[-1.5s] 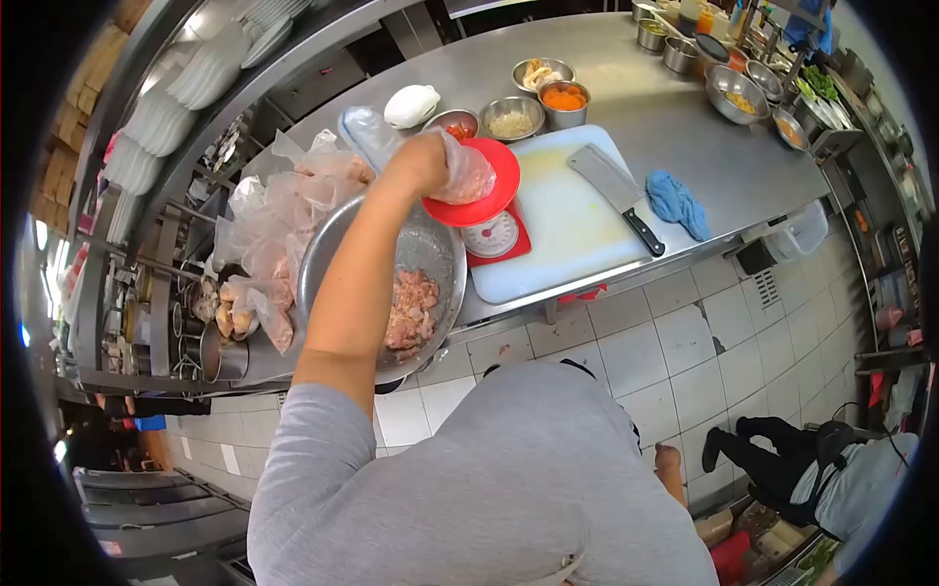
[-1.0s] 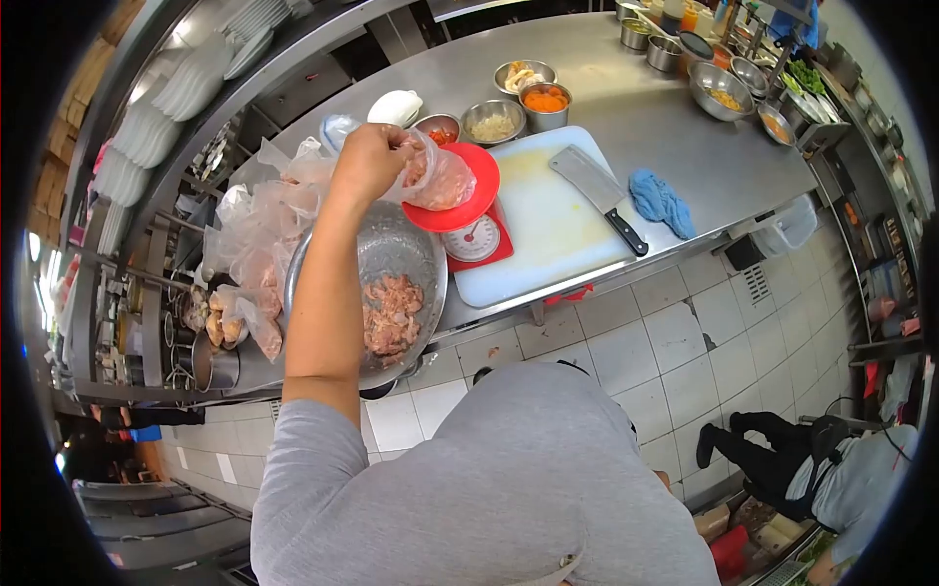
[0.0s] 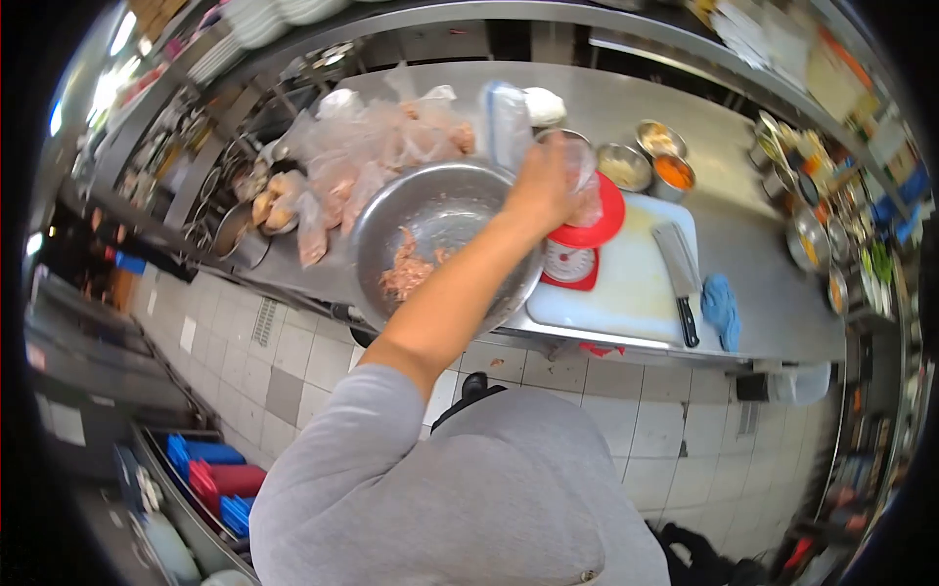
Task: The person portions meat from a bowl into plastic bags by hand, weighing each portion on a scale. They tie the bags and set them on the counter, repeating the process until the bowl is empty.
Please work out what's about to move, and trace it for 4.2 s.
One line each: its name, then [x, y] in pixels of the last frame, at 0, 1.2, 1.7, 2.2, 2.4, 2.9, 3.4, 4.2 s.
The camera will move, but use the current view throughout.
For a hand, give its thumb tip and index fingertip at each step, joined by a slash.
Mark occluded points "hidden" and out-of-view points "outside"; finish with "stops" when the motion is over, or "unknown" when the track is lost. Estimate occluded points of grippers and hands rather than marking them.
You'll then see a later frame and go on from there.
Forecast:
clear plastic bag of meat: [581, 193] [434, 108] [466, 137] stops
clear plastic portion bag: hidden hidden hidden hidden hidden hidden [499, 62] [638, 342]
left hand: [586, 191]/[561, 137] [430, 68]/[431, 69] [483, 89]/[484, 78] [515, 90]/[515, 81] [524, 97]/[519, 90] [521, 61]/[516, 59] [490, 5]/[484, 2] [659, 218]/[666, 229]
right hand: [613, 498]/[614, 502] [556, 524]/[558, 533] [540, 528]/[542, 538] [556, 517]/[561, 526] [539, 538]/[539, 547] [556, 522]/[555, 528] [556, 519]/[555, 524] [609, 384]/[656, 350]

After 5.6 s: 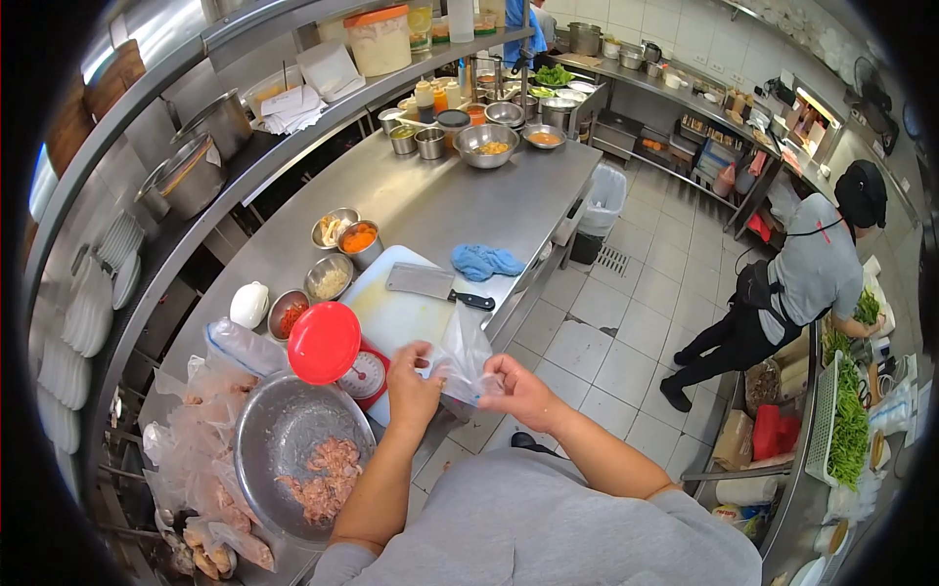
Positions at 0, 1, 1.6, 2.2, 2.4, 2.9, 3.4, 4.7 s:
clear plastic portion bag: [461, 360] [490, 370] [466, 375] [500, 360] [507, 356] [484, 356] [447, 369] [331, 464]
left hand: [435, 366]/[421, 348] [474, 389]/[471, 371] [458, 382]/[453, 358] [478, 381]/[490, 347] [486, 386]/[507, 372] [461, 370]/[465, 352] [435, 387]/[435, 365] [346, 505]/[322, 481]
right hand: [484, 389]/[481, 382] [514, 372]/[502, 354] [481, 385]/[472, 375] [514, 366]/[515, 364] [526, 373]/[524, 348] [492, 380]/[489, 367] [474, 375]/[460, 358] [348, 450]/[327, 442]

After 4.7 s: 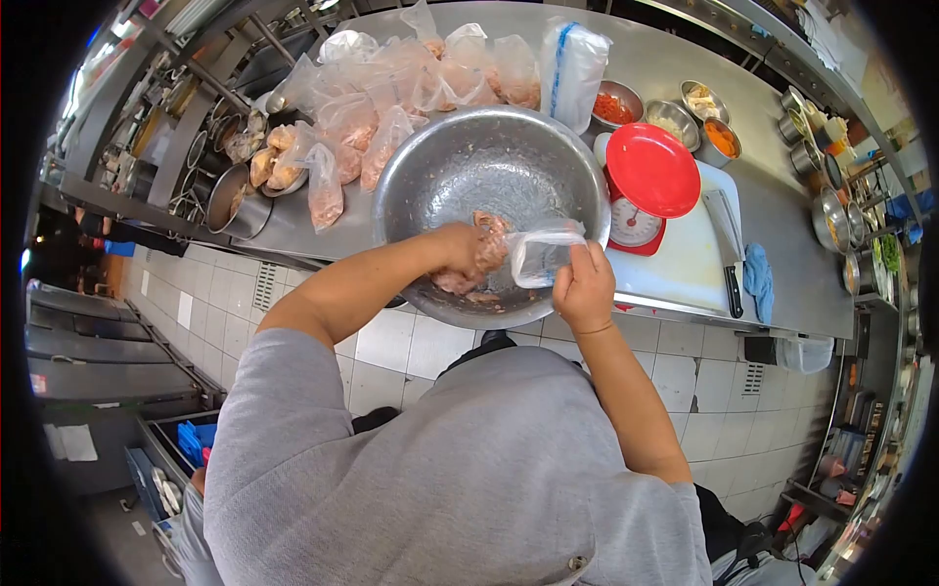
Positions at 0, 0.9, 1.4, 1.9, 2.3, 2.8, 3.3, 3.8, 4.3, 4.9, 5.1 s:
clear plastic portion bag: [541, 253] [553, 236] [575, 223] [567, 220] [636, 176] [656, 150] stops
handful of raw meat: hidden hidden hidden [523, 260] [514, 181] [618, 167] [658, 166] hidden hidden hidden hidden
left hand: [473, 276]/[477, 234] [470, 258]/[473, 240] [527, 207]/[510, 189] [553, 242]/[555, 258] [520, 140]/[546, 152] [633, 136]/[652, 157] [690, 102]/[681, 120] [601, 87]/[614, 98] [517, 250]/[521, 232] [471, 223]/[470, 214] [479, 212]/[478, 204]
right hand: [573, 265]/[568, 237] [575, 256]/[580, 226] [590, 248]/[594, 234] [583, 248]/[589, 231] [658, 196]/[669, 177] [625, 199]/[647, 167] [672, 164]/[694, 137] [745, 166]/[765, 147] [687, 339]/[711, 330] [618, 471]/[622, 473] [619, 470]/[620, 470]

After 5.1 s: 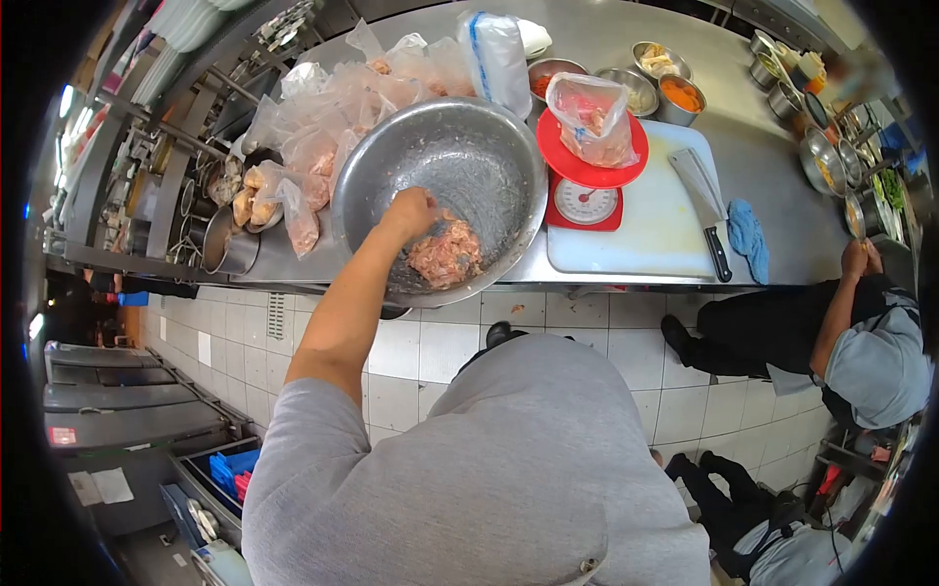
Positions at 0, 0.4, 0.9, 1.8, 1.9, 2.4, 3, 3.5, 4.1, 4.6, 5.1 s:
left hand: [432, 216]/[432, 208] [448, 206]/[447, 205] [601, 97]/[606, 90] [597, 80]/[594, 68] [597, 83]/[590, 69] [464, 269]/[483, 240] [403, 232]/[396, 224] [416, 283]/[413, 274] [436, 276]/[427, 260] [435, 277]/[442, 246] [446, 272]/[446, 264]
right hand: [633, 453]/[635, 453] [655, 414]/[663, 414] [609, 458]/[615, 456] [629, 453]/[637, 448] [637, 448]/[644, 446] [639, 456]/[643, 456] [662, 354]/[667, 342] [483, 317]/[482, 290] [473, 316]/[485, 289] stops

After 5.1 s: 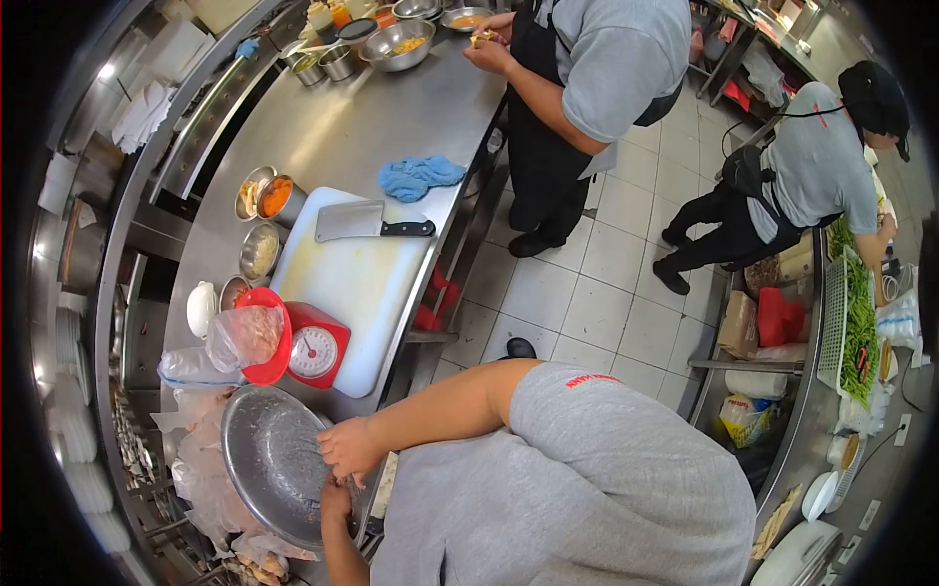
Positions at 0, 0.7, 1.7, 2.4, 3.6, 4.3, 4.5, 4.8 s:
left hand: [343, 477]/[341, 472] [325, 475]/[319, 467] [342, 466]/[338, 453] [346, 488]/[342, 477] [282, 496]/[268, 486] [316, 431]/[303, 416] [338, 408]/[324, 389] [334, 408]/[322, 389]
right hand: [365, 485]/[348, 468] [363, 483]/[341, 464] [362, 483]/[340, 465] [365, 484]/[346, 462] [390, 377]/[382, 334] [601, 315]/[629, 265] [811, 385]/[851, 384] [895, 445]/[888, 424]

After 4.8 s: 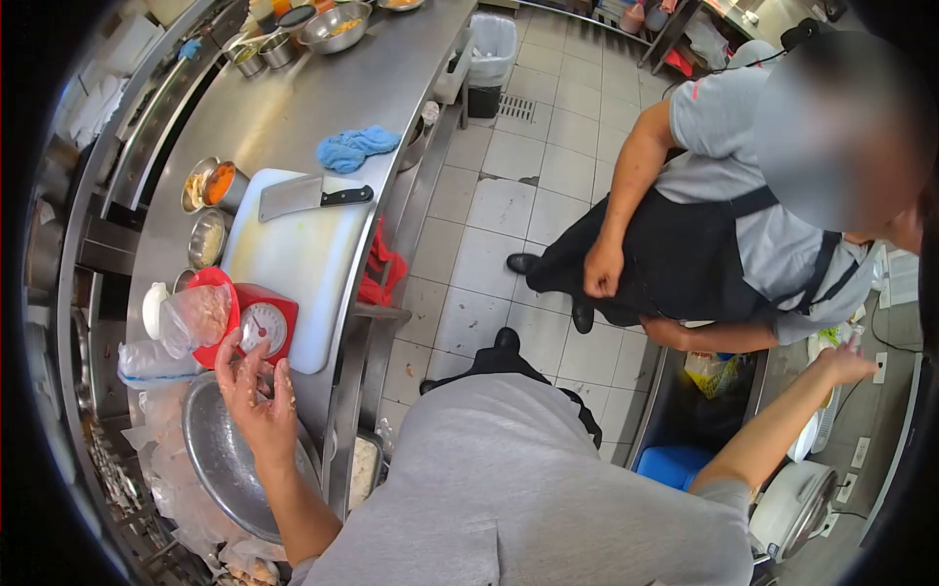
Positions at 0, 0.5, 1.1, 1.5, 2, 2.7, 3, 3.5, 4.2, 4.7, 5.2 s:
left hand: [278, 366]/[264, 345] [272, 397]/[256, 376] [313, 445]/[286, 438] [312, 443]/[292, 459] [315, 441]/[287, 456] [310, 441]/[290, 459] [310, 440]/[290, 458] [309, 444]/[289, 459] [311, 440]/[290, 455] [307, 447]/[287, 461] [303, 446]/[283, 461]
right hand: [878, 365]/[865, 348] [825, 360]/[825, 299] [473, 373]/[453, 344] [566, 354]/[559, 337] [602, 327]/[600, 320] [575, 330]/[578, 319] [576, 331]/[579, 320] [570, 332]/[572, 321] [573, 332]/[575, 322] [575, 333]/[578, 321] [598, 342]/[588, 332]

